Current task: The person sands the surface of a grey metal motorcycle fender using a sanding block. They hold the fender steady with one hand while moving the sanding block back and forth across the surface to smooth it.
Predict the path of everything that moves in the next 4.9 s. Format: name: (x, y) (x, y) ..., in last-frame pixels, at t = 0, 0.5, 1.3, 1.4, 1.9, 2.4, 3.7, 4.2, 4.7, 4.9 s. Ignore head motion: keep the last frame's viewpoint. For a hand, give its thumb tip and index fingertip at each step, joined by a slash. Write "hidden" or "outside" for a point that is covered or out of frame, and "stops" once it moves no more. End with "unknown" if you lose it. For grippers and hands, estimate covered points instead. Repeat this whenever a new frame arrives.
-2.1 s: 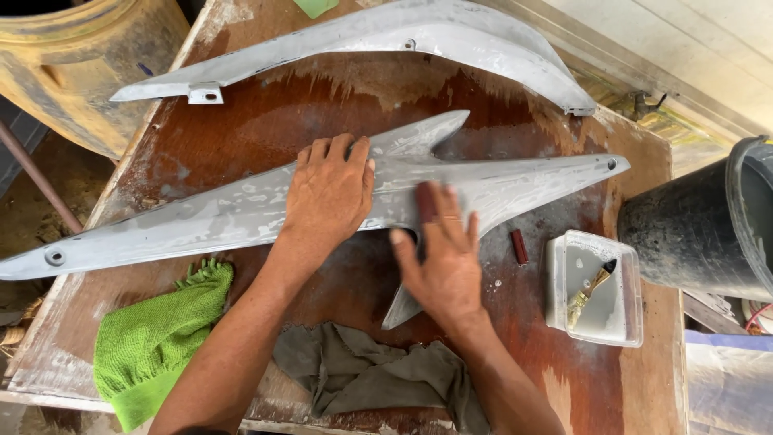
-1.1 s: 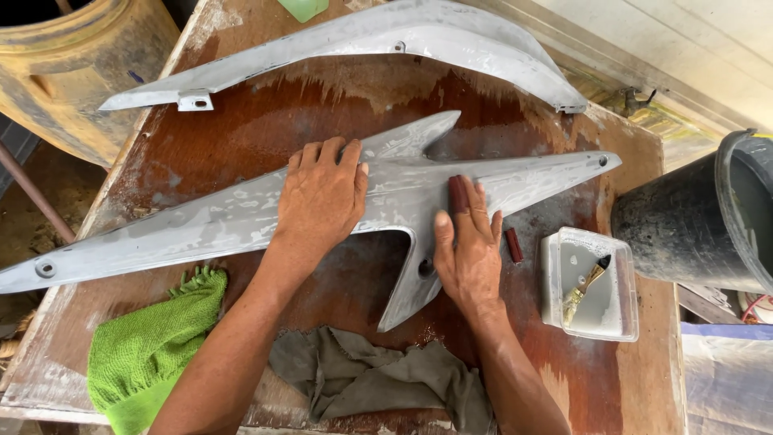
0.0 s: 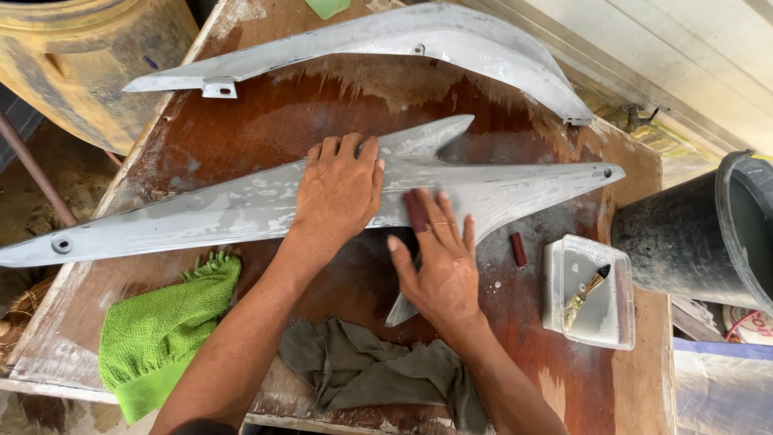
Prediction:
dark red sanding block: (415, 210) (405, 213) (395, 211) (417, 206) (388, 210) (402, 207) (382, 213) (422, 237) (454, 225) (448, 227)
left hand: (376, 164)/(372, 142) (377, 161)/(371, 143) (376, 156)/(369, 144) (379, 152)/(367, 143) (361, 129)/(360, 152) (357, 126)/(361, 156) (352, 123)/(364, 153) (385, 173)/(370, 146) (388, 176)/(374, 151) (388, 175)/(373, 152)
right hand: (391, 239)/(410, 197) (381, 244)/(399, 199) (374, 245)/(387, 197) (392, 238)/(410, 192) (367, 247)/(381, 197) (378, 242)/(397, 192) (354, 257)/(375, 202) (402, 277)/(413, 223) (435, 256)/(447, 211) (433, 257)/(442, 211)

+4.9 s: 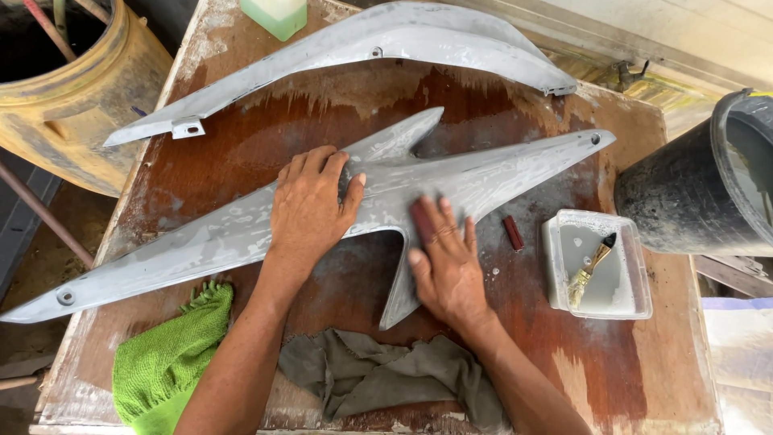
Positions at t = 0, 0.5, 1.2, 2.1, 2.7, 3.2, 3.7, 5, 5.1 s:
dark red sanding block: (423, 219) (433, 212) (459, 197) (505, 220) (553, 226) (592, 231) (378, 232) (448, 196) (435, 197)
left hand: (358, 179)/(342, 158) (361, 181)/(345, 160) (362, 179)/(346, 161) (425, 211)/(424, 186) (574, 276)/(565, 251) (533, 252)/(527, 232) (346, 179)/(327, 154) (328, 171)/(311, 157) (327, 168)/(313, 153)
right hand: (410, 251)/(416, 205) (417, 243)/(426, 197) (444, 223)/(453, 184) (485, 249)/(500, 206) (566, 281)/(563, 247) (572, 248)/(584, 220) (368, 267)/(367, 221) (413, 234)/(443, 183) (385, 251)/(429, 188)

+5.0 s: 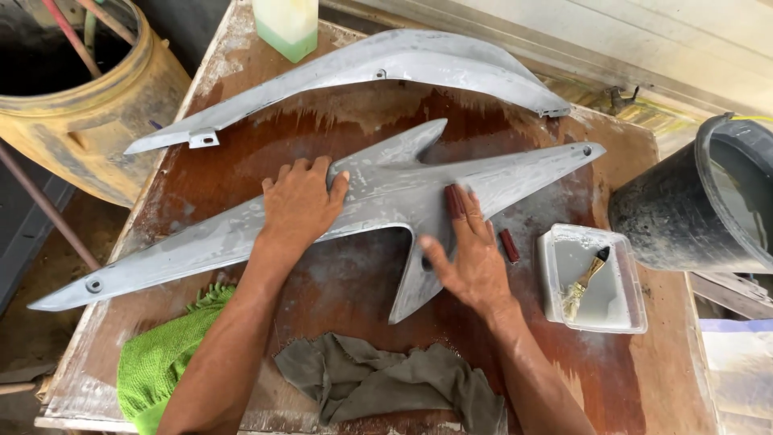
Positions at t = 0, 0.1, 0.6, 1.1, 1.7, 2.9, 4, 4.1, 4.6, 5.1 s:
grey pronged motorcycle fender: (374, 198) (375, 196) (370, 188) (413, 196) (417, 199) (412, 198) (407, 204) stops
dark red sanding block: (454, 202) (442, 203) (430, 185) (483, 185) (449, 223) (431, 234) (421, 215) (427, 211) (402, 226) (420, 211)
left hand: (342, 179)/(326, 167) (341, 177)/(328, 163) (334, 152)/(325, 156) (381, 168)/(368, 162) (395, 185)/(389, 164) (395, 183)/(388, 161) (381, 182)/(384, 166) stops
right hand: (421, 236)/(449, 190) (395, 253)/(437, 195) (408, 236)/(426, 174) (464, 233)/(479, 176) (433, 257)/(446, 216) (417, 261)/(426, 224) (407, 243)/(415, 206) (412, 239)/(421, 201) (389, 254)/(394, 214) (406, 238)/(413, 199)

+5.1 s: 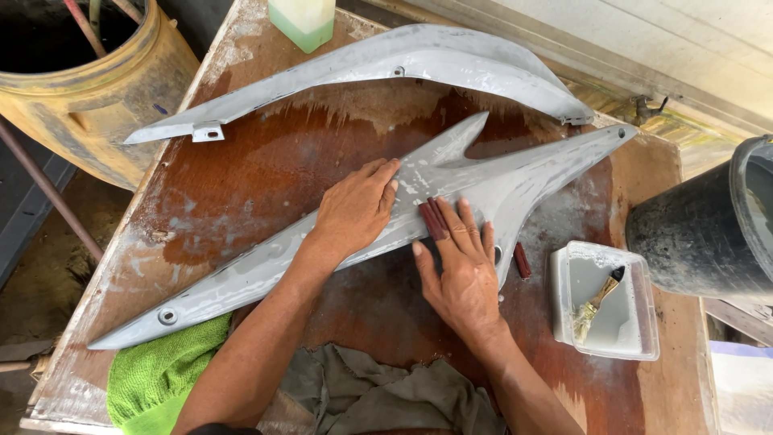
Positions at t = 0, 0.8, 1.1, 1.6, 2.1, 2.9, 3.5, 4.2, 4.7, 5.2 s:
dark red sanding block: (432, 220) (420, 222) (449, 209) (458, 209) (455, 212) (457, 206) (455, 208) (447, 214) (448, 212) (458, 205)
right hand: (415, 247)/(426, 206) (402, 254)/(414, 214) (428, 235)/(442, 198) (437, 234)/(450, 197) (435, 237)/(447, 200) (437, 233)/(449, 196) (432, 234)/(446, 197) (427, 241)/(438, 204) (436, 235)/(440, 202) (445, 230)/(449, 197)

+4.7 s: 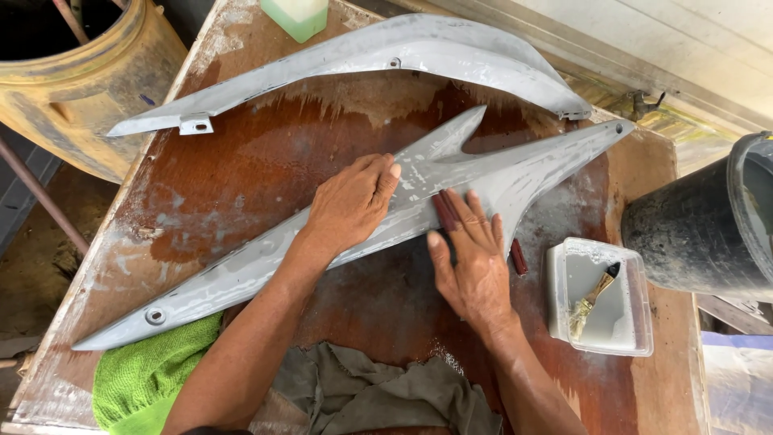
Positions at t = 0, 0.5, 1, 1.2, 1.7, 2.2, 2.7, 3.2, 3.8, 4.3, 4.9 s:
dark red sanding block: (446, 210) (456, 203) (463, 202) (431, 216) (439, 214) (406, 232) (429, 215) (402, 230) (430, 217) (451, 220) (456, 219)
left hand: (392, 171)/(390, 167) (392, 171)/(390, 166) (391, 172)/(390, 166) (392, 169)/(388, 165) (391, 168)/(392, 170) (381, 154)/(390, 176) (378, 154)/(387, 181) (379, 156)/(388, 178) stops
right hand: (433, 233)/(437, 200) (443, 228)/(447, 195) (448, 225)/(457, 190) (417, 248)/(424, 208) (421, 243)/(432, 204) (387, 264)/(395, 220) (409, 245)/(421, 202) (384, 264)/(393, 221) (407, 247)/(423, 203) (417, 253)/(450, 207) (416, 256)/(455, 206)

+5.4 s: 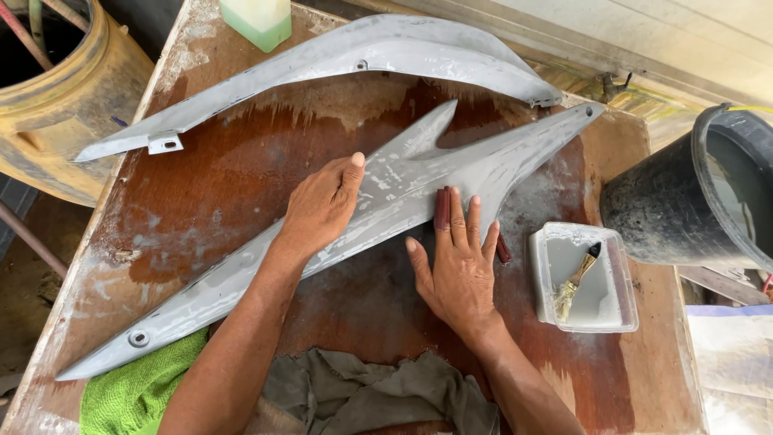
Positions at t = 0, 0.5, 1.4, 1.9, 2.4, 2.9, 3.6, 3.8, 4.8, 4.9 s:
grey pronged motorcycle fender: (393, 198) (391, 201) (387, 205) (384, 205) stops
dark red sanding block: (442, 209) (419, 222) (371, 235) (393, 219) (385, 231) (392, 221) (373, 229) (376, 224) (380, 231) (346, 257)
left hand: (353, 157)/(360, 169) (353, 159)/(361, 170) (347, 154)/(358, 173) (344, 157)/(360, 178) (343, 156)/(360, 181) (347, 159)/(360, 182) (331, 150)/(352, 170) (326, 146)/(354, 168) stops
right hand: (407, 243)/(442, 196) (388, 263)/(419, 210) (351, 279)/(364, 224) (376, 257)/(385, 208) (367, 263)/(378, 215) (374, 255)/(385, 208) (361, 267)/(366, 219) (359, 265)/(366, 216) (363, 270)/(379, 218) (333, 304)/(340, 247)

